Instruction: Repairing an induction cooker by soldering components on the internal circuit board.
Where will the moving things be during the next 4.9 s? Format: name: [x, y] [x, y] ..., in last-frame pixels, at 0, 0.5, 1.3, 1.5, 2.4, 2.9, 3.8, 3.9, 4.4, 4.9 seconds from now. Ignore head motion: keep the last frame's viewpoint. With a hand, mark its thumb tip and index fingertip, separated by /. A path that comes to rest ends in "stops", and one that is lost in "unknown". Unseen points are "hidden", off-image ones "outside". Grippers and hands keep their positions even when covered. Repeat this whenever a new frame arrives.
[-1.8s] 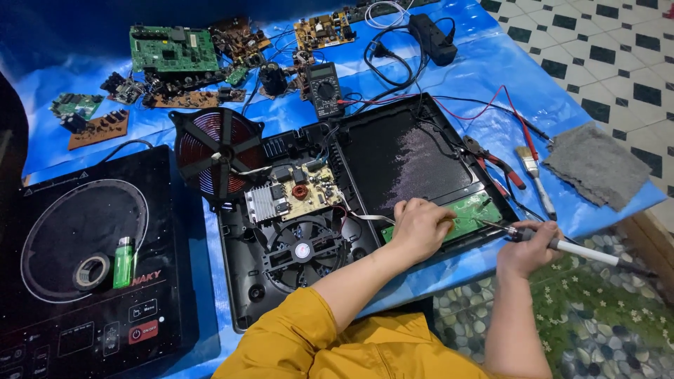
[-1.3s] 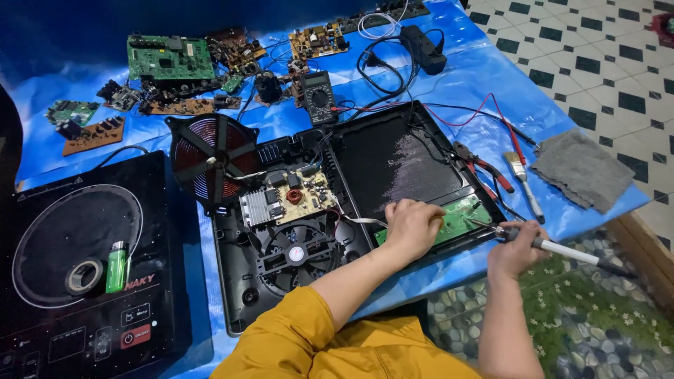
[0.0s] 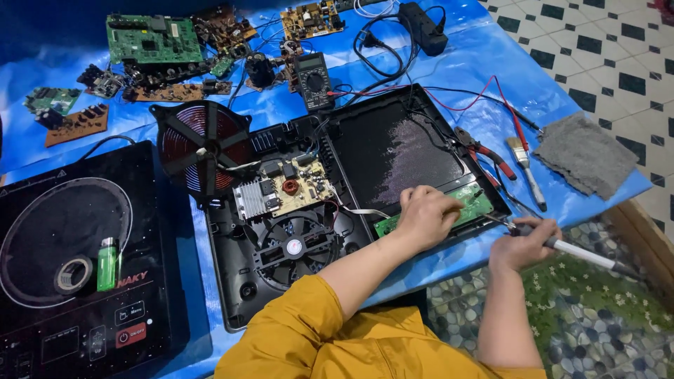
right hand: [548, 224]/[551, 228] [565, 227]/[563, 233] [563, 227]/[560, 230] [562, 226]/[560, 228] [560, 226]/[559, 229] [558, 225]/[561, 230] [546, 219]/[545, 222] stops

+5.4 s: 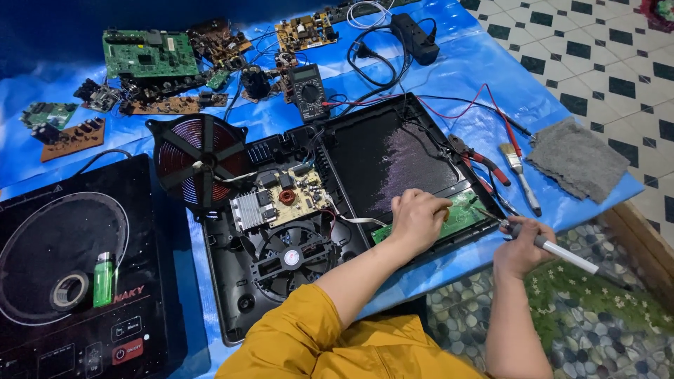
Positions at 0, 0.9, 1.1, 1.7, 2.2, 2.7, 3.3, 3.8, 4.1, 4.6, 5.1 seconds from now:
soldering iron with white and grey handle: [546, 244] [542, 245] [538, 247] [526, 243] [525, 244] [537, 251] [535, 249] [536, 250] [542, 254] stops
small spool of solder wire: [442, 211] [442, 211] [435, 208] [430, 208] [429, 209] [429, 210] stops
left hand: [442, 211]/[448, 206] [443, 212]/[449, 207] [437, 209]/[444, 203] [430, 211]/[437, 207] [428, 210]/[434, 206] [430, 211]/[438, 208] [431, 212]/[439, 207] [431, 212]/[440, 208] stops
right hand: [535, 220]/[534, 224] [532, 221]/[529, 224] [528, 219]/[520, 231] [512, 217]/[510, 225] [507, 218]/[505, 224] [521, 224]/[519, 237] [521, 223]/[518, 234] [521, 225]/[520, 239] [535, 228]/[525, 241] [544, 228]/[525, 236] [543, 233]/[537, 234]

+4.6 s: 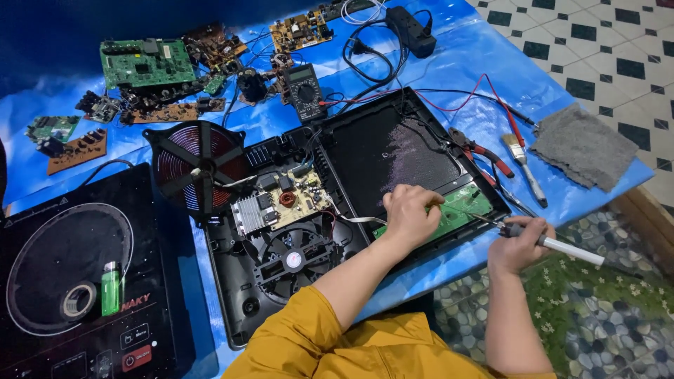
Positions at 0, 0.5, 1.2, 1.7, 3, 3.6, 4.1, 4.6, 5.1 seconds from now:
soldering iron with white and grey handle: [546, 241] [547, 242] [546, 243] [545, 242] [519, 232] [532, 235] [522, 225] [522, 222] [526, 227]
small spool of solder wire: [431, 206] [432, 207] [430, 207] [429, 206] [415, 198] [416, 199] [398, 208] [393, 211] [405, 222]
left hand: [433, 209]/[440, 204] [435, 207]/[442, 206] [432, 207]/[437, 206] [432, 207]/[437, 206] [414, 200]/[423, 193] [415, 202]/[423, 197] [397, 209]/[406, 204] [396, 216]/[403, 213] [408, 223]/[413, 220]
right hand: [546, 217]/[527, 226] [545, 223]/[539, 223] [544, 223]/[531, 224] [545, 223]/[529, 225] [498, 210]/[495, 219] [527, 214]/[517, 224] [498, 201]/[503, 212] [506, 203]/[501, 213] [513, 208]/[511, 212]

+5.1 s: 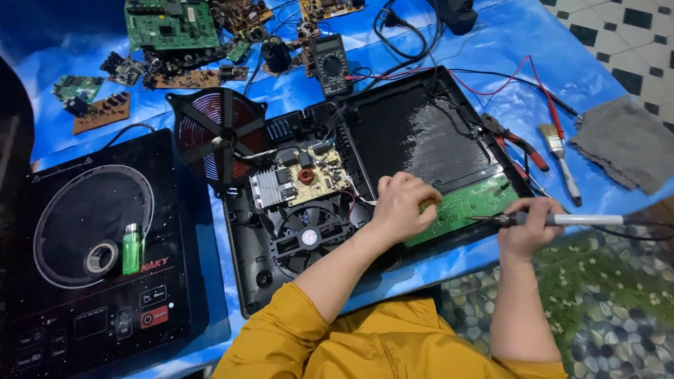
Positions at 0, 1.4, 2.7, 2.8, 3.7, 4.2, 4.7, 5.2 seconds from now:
soldering iron with white and grey handle: [554, 219] [548, 222] [545, 223] [545, 223] [543, 223] [536, 228] [528, 234] [528, 234]
small spool of solder wire: [427, 204] [426, 204] [420, 202] [420, 203] [420, 201] [415, 199] stops
left hand: [430, 205]/[436, 203] [427, 205]/[434, 204] [422, 204]/[431, 203] [422, 204]/[430, 203] [422, 205]/[429, 203] [416, 202]/[426, 200] [413, 204]/[423, 201] [413, 204]/[420, 202]
right hand: [543, 198]/[540, 202] [547, 205]/[530, 209] [561, 223]/[516, 212] [562, 225]/[518, 212] [545, 207]/[512, 216] [491, 211]/[505, 208] [503, 209]/[511, 217] [503, 212]/[514, 215]

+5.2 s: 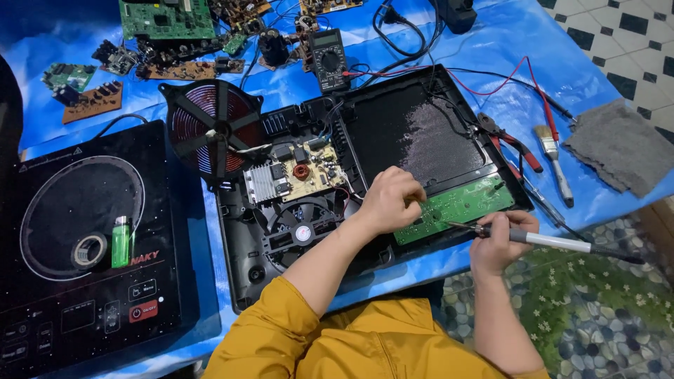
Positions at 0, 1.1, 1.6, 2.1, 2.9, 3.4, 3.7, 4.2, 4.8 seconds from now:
right hand: [502, 215]/[513, 218] [492, 210]/[503, 212] [489, 209]/[498, 211] [485, 210]/[495, 213] [493, 215]/[504, 217] [491, 216]/[501, 219] [490, 215]/[500, 219] [498, 221]/[507, 225] [498, 218]/[507, 222]

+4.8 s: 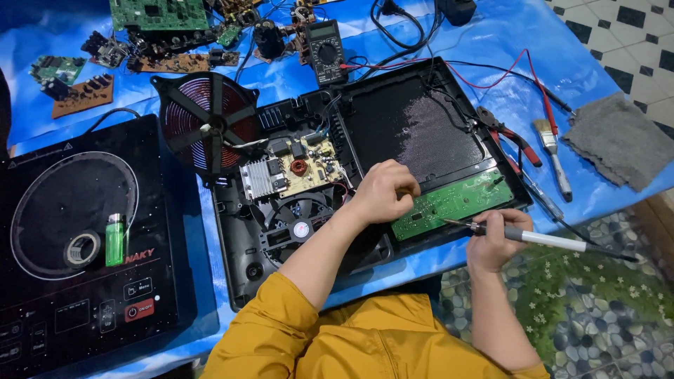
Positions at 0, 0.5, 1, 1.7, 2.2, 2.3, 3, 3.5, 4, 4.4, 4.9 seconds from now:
soldering iron with white and grey handle: [523, 236] [528, 237] [527, 235] [515, 233] [513, 232] [513, 233] [512, 232] [515, 233] [509, 233] stops
small spool of solder wire: [404, 192] [404, 191] [405, 191] [392, 205] stops
left hand: [408, 196]/[412, 196] [408, 196]/[413, 195] [409, 195]/[413, 194] [393, 210]/[400, 208] stops
right hand: [496, 211]/[505, 215] [503, 213]/[513, 217] [500, 211]/[511, 217] [485, 214]/[496, 215] [484, 212]/[493, 214] [483, 213]/[492, 215] [483, 211]/[492, 215] [485, 212]/[495, 214] [477, 212]/[487, 215] stops

